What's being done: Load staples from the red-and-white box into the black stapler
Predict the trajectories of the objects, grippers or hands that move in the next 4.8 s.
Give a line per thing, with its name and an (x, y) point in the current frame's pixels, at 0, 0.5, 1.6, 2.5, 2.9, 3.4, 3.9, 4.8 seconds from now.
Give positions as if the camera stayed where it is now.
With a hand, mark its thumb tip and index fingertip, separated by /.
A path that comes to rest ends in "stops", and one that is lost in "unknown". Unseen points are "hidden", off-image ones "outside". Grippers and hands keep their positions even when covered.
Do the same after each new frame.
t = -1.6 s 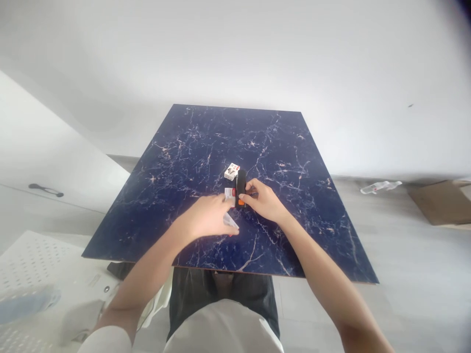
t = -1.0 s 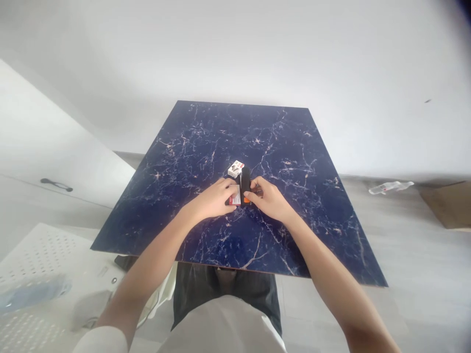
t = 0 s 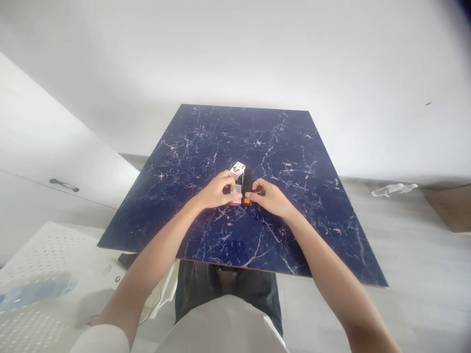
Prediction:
black stapler with orange tip: (247, 186) (247, 186) (247, 184) (330, 164) (342, 165) (341, 171) stops
red-and-white staple box: (236, 195) (236, 195) (236, 193) (314, 174) (325, 173) (325, 178) stops
small white box with black picture: (238, 170) (237, 174) (236, 177) (316, 163) (324, 163) (321, 165) stops
left hand: (240, 195)/(233, 193) (235, 178)/(241, 176) (235, 208)/(239, 183) (315, 188)/(317, 156) (327, 187)/(329, 157) (274, 179)/(282, 169) (249, 192)/(250, 173) (249, 193)/(249, 176)
right hand: (247, 194)/(254, 193) (247, 194)/(255, 194) (244, 197)/(255, 193) (327, 174)/(334, 163) (338, 175)/(350, 162) (288, 168)/(287, 154) (241, 201)/(239, 174) (240, 202)/(240, 175)

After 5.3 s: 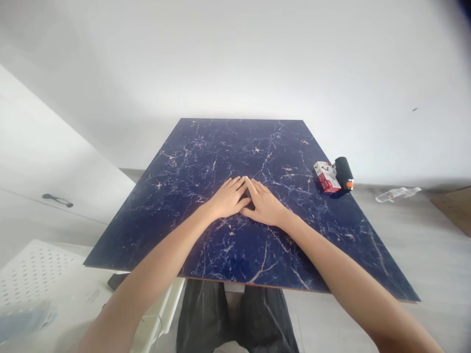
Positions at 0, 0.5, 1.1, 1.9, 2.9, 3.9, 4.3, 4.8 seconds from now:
black stapler with orange tip: (344, 174) (344, 174) (344, 174) (344, 174) (344, 174) (336, 168) (246, 169) (182, 180)
red-and-white staple box: (329, 181) (329, 181) (329, 181) (329, 181) (329, 181) (321, 180) (236, 180) (170, 188)
small white box with black picture: (322, 169) (322, 169) (322, 169) (322, 169) (322, 169) (315, 167) (236, 166) (176, 172)
left hand: (250, 199)/(252, 182) (249, 198)/(251, 183) (249, 198)/(249, 183) (249, 198)/(249, 182) (249, 198)/(250, 186) (248, 192)/(253, 183) (206, 169)/(208, 161) (156, 168)/(158, 157)
right hand: (243, 208)/(242, 177) (242, 209)/(240, 180) (241, 209)/(241, 182) (242, 210)/(242, 181) (242, 209)/(240, 183) (331, 175)/(334, 174) (241, 175)/(247, 168) (193, 174)/(190, 171)

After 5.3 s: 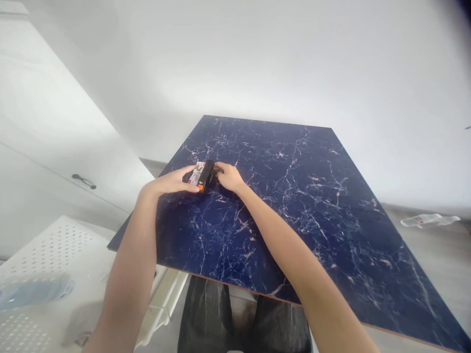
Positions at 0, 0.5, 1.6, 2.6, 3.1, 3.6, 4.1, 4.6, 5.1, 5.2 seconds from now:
red-and-white staple box: (194, 179) (195, 178) hidden hidden hidden hidden (186, 169) (204, 168) hidden hidden
left hand: (200, 189)/(200, 165) (200, 188)/(203, 169) (203, 176)/(211, 164) (205, 175)/(212, 164) (205, 171)/(208, 160) (190, 163)/(198, 154) (185, 175)/(184, 167) (200, 158)/(202, 159) (218, 177)/(216, 166) (217, 174)/(217, 166)
right hand: (222, 174)/(209, 166) (221, 172)/(213, 166) (226, 172)/(216, 173) (225, 171)/(217, 170) (220, 168)/(219, 165) (222, 168)/(217, 167) (223, 171)/(217, 170) (239, 183)/(233, 183) (259, 206)/(252, 208) (266, 211)/(257, 212)

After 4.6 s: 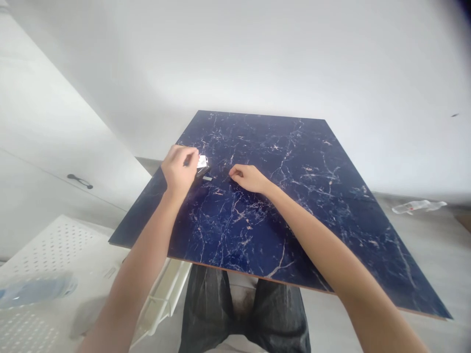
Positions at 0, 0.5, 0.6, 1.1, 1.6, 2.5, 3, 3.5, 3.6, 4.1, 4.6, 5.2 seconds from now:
black stapler with orange tip: (199, 172) (199, 172) (199, 172) (199, 172) (199, 172) (199, 172) (199, 172) (198, 162) (198, 160) (248, 192) (248, 193) (251, 196)
red-and-white staple box: (199, 162) hidden hidden hidden (204, 177) (204, 177) (204, 177) (204, 177) (204, 177) (243, 218) (237, 223) (231, 224)
red-and-white staple box: hidden hidden (178, 174) (178, 174) (178, 174) (178, 174) (178, 174) (207, 178) (214, 179) (250, 184) stops
small white box with black picture: hidden hidden hidden (190, 157) (190, 157) (190, 157) (190, 157) (201, 155) (204, 155) (274, 183) stops
left hand: (194, 152)/(197, 153) (213, 171)/(212, 161) (213, 168)/(212, 160) (235, 176)/(236, 161) (266, 201)/(269, 181) (264, 204)/(265, 185) (261, 196)/(263, 182) unknown
right hand: (234, 176)/(229, 176) (254, 197)/(247, 199) (260, 201)/(253, 202) (264, 206)/(266, 176) (257, 209)/(258, 178) (257, 209)/(257, 184) (259, 208)/(257, 184) (259, 207)/(257, 191) (259, 207)/(256, 191) (272, 191)/(270, 182) (263, 202)/(258, 190) (256, 238)/(248, 234)

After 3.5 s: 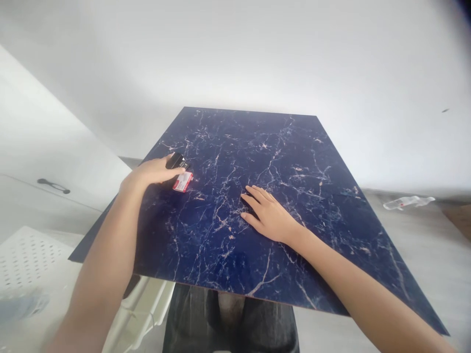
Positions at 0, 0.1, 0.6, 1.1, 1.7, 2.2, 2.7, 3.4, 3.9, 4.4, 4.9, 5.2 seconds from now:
black stapler with orange tip: (175, 164) (175, 163) (228, 199) (229, 200) (231, 204) (233, 204) (233, 204) (233, 204) (234, 204) (238, 192) (254, 201) (254, 202)
red-and-white staple box: (183, 181) (183, 181) (222, 229) (217, 234) (211, 234) (196, 231) (196, 231) (196, 231) (196, 231) (196, 231) (196, 231) (200, 236)
red-and-white staple box: (185, 182) (192, 183) (231, 189) stops
small white box with black picture: (180, 157) (183, 157) (253, 190) stops
silver strip of staples: hidden hidden hidden hidden hidden (213, 257) (228, 241) (255, 211) hidden hidden hidden hidden
right hand: (243, 214)/(241, 195) (243, 214)/(241, 195) (256, 197)/(254, 186) (247, 208)/(242, 195) (236, 251)/(228, 246) (220, 257)/(218, 258) (239, 241)/(237, 246) (264, 210)/(263, 216) (261, 222)/(265, 224) (250, 221)/(249, 214) (265, 200)/(262, 193) (257, 202)/(262, 190)

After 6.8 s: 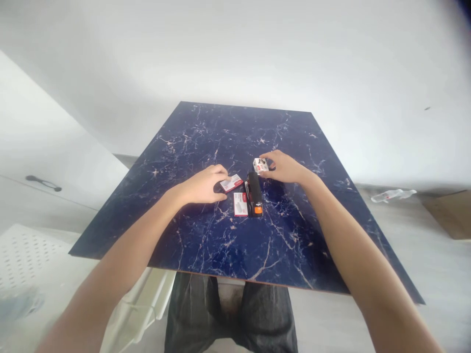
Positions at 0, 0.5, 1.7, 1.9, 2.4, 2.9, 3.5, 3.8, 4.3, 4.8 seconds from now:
black stapler with orange tip: (255, 193) (255, 193) (255, 193) (256, 194) (256, 193) (256, 191) (328, 176) (357, 174) stops
red-and-white staple box: (232, 183) (233, 183) (242, 201) (243, 201) (243, 199) (243, 197) (315, 182) (343, 179) stops
small white box with black picture: (261, 166) (262, 160) (237, 181) (241, 181) (241, 179) (243, 178) (315, 168) (343, 167) (334, 166) (334, 166)
left hand: (227, 195)/(234, 183) (233, 195)/(239, 179) (238, 209)/(242, 183) (241, 212)/(248, 188) (238, 217)/(248, 186) (235, 215)/(243, 188) (308, 197)/(316, 164) (336, 195)/(340, 160) (260, 184)/(260, 164) (246, 202)/(248, 176)
right hand: (261, 175)/(258, 158) (259, 167)/(260, 152) (255, 164)/(254, 160) (252, 182)/(251, 186) (253, 191)/(251, 188) (252, 213)/(249, 183) (318, 193)/(328, 166) (343, 188)/(355, 165) (290, 176)/(295, 152) (235, 213)/(241, 175)

